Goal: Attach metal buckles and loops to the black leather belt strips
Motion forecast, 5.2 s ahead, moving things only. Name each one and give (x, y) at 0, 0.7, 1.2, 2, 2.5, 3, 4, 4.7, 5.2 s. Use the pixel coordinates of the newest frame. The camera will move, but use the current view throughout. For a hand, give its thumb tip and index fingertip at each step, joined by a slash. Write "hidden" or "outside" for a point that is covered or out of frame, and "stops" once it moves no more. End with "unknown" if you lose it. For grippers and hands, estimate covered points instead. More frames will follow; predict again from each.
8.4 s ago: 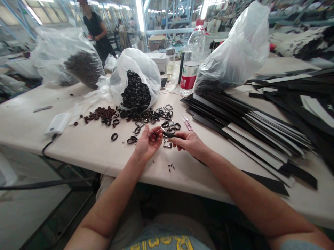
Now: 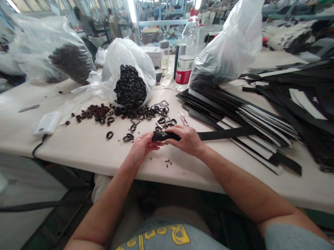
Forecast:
black leather belt strip: (209, 135) (229, 138) (231, 141) (231, 140) (231, 141) (226, 140) (227, 141) (222, 142) (218, 142)
metal belt buckle: hidden (161, 125) (161, 125) (161, 125) (164, 121) (156, 122) (162, 122) (162, 127) (169, 137)
left hand: (154, 133)/(158, 136) (159, 135)/(160, 136) (155, 128)/(154, 129) (154, 117)/(153, 115) (158, 122)/(161, 124) (157, 123)/(153, 122) (159, 120)/(157, 122) (160, 125)/(156, 124) (166, 135)/(164, 132)
right hand: (165, 139)/(164, 132) (181, 119)/(182, 117) (182, 118)/(183, 116) (182, 117)/(183, 115) (181, 119)/(182, 116) (178, 121)/(179, 118) (177, 125)/(176, 123) (174, 133)/(170, 131) (172, 141)/(168, 137)

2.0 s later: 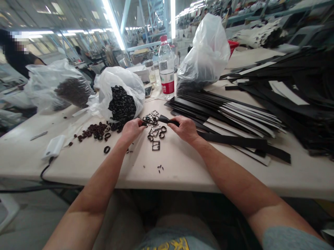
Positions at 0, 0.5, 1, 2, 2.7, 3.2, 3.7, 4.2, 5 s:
black leather belt strip: (215, 138) (215, 139) (212, 139) (212, 139) (203, 141) (199, 142) (207, 152) (187, 155) (211, 157)
metal belt buckle: (153, 132) (154, 129) (147, 131) (149, 131) (147, 135) (153, 143) (153, 141) (148, 139) (152, 139)
left hand: (145, 127)/(144, 125) (149, 131)/(152, 133) (148, 132)/(145, 132) (147, 129)/(147, 131) (145, 134)/(144, 133) (152, 142)/(152, 140) (150, 139)/(149, 136) (148, 139)/(146, 138) (150, 139)/(152, 137)
right hand: (168, 124)/(169, 122) (167, 125)/(168, 123) (165, 127)/(167, 125) (165, 131)/(164, 130) (159, 139)/(157, 137) (158, 147)/(155, 144) (154, 143)/(159, 143) (156, 147)/(157, 147) (153, 144)/(157, 150)

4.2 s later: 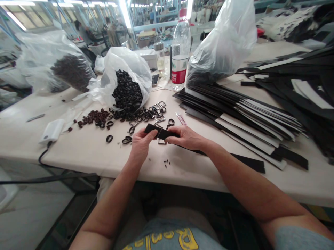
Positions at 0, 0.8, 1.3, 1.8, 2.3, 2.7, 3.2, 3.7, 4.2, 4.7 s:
black leather belt strip: (200, 153) (229, 157) (166, 131) (170, 132) (166, 132) (183, 115) (158, 114) (154, 113) (164, 105) (156, 112)
metal belt buckle: (159, 131) (163, 133) (160, 133) (157, 134) (154, 134) (155, 130) (158, 133) (164, 129) (172, 119) (166, 126)
black keeper loop: hidden hidden hidden hidden hidden (165, 122) (158, 120) (159, 121) (167, 108) (160, 116)
black keeper loop: hidden hidden hidden hidden (128, 131) (128, 131) (128, 131) (128, 131) (132, 129) (136, 127)
left hand: (158, 131)/(155, 131) (160, 131)/(160, 130) (149, 133)/(164, 127) (163, 134)/(166, 130) (155, 132)/(155, 134) (154, 133)/(152, 133) (162, 137)/(163, 135) (169, 138)/(171, 140) (148, 133)/(150, 132) (138, 130)/(137, 132)
right hand: (165, 141)/(166, 141) (162, 137)/(165, 144) (161, 134)/(162, 141) unknown

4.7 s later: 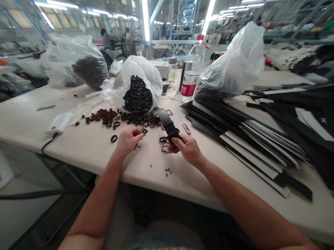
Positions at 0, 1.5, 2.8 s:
black leather belt strip: (165, 120) (161, 124) (155, 127)
metal belt buckle: (173, 135) (169, 139) (166, 141)
black keeper loop: (169, 124) (164, 130) (159, 133)
black keeper loop: (144, 131) (167, 141) hidden
left hand: (144, 134)/(142, 136) (167, 143)/(166, 139) (154, 127)/(162, 129)
right hand: (171, 137)/(171, 143) (165, 145)/(167, 148) (168, 146)/(167, 150)

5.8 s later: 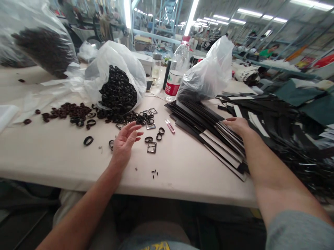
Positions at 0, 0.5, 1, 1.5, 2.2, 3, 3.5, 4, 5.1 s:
black leather belt strip: hidden (225, 109) (193, 137) (199, 149) (220, 155) (213, 151) (213, 152) (210, 153) hidden
black keeper loop: (149, 140) (149, 140) hidden hidden (179, 145) (165, 142) (157, 140) (159, 130) hidden
left hand: (136, 131)/(135, 123) (145, 136)/(144, 127) (147, 134)/(151, 136) (149, 138)/(153, 140) (156, 143)/(156, 142) (165, 148)/(163, 154) (165, 132)/(161, 134) (161, 132)/(156, 128) (163, 143)/(166, 138)
right hand: (222, 120)/(226, 122) (233, 118)/(233, 117) (206, 139)/(203, 140) (159, 147)/(161, 136) (157, 146)/(160, 145) (174, 130)/(177, 131) (173, 131)/(176, 132) (168, 138)/(170, 139) (165, 146)/(161, 135)

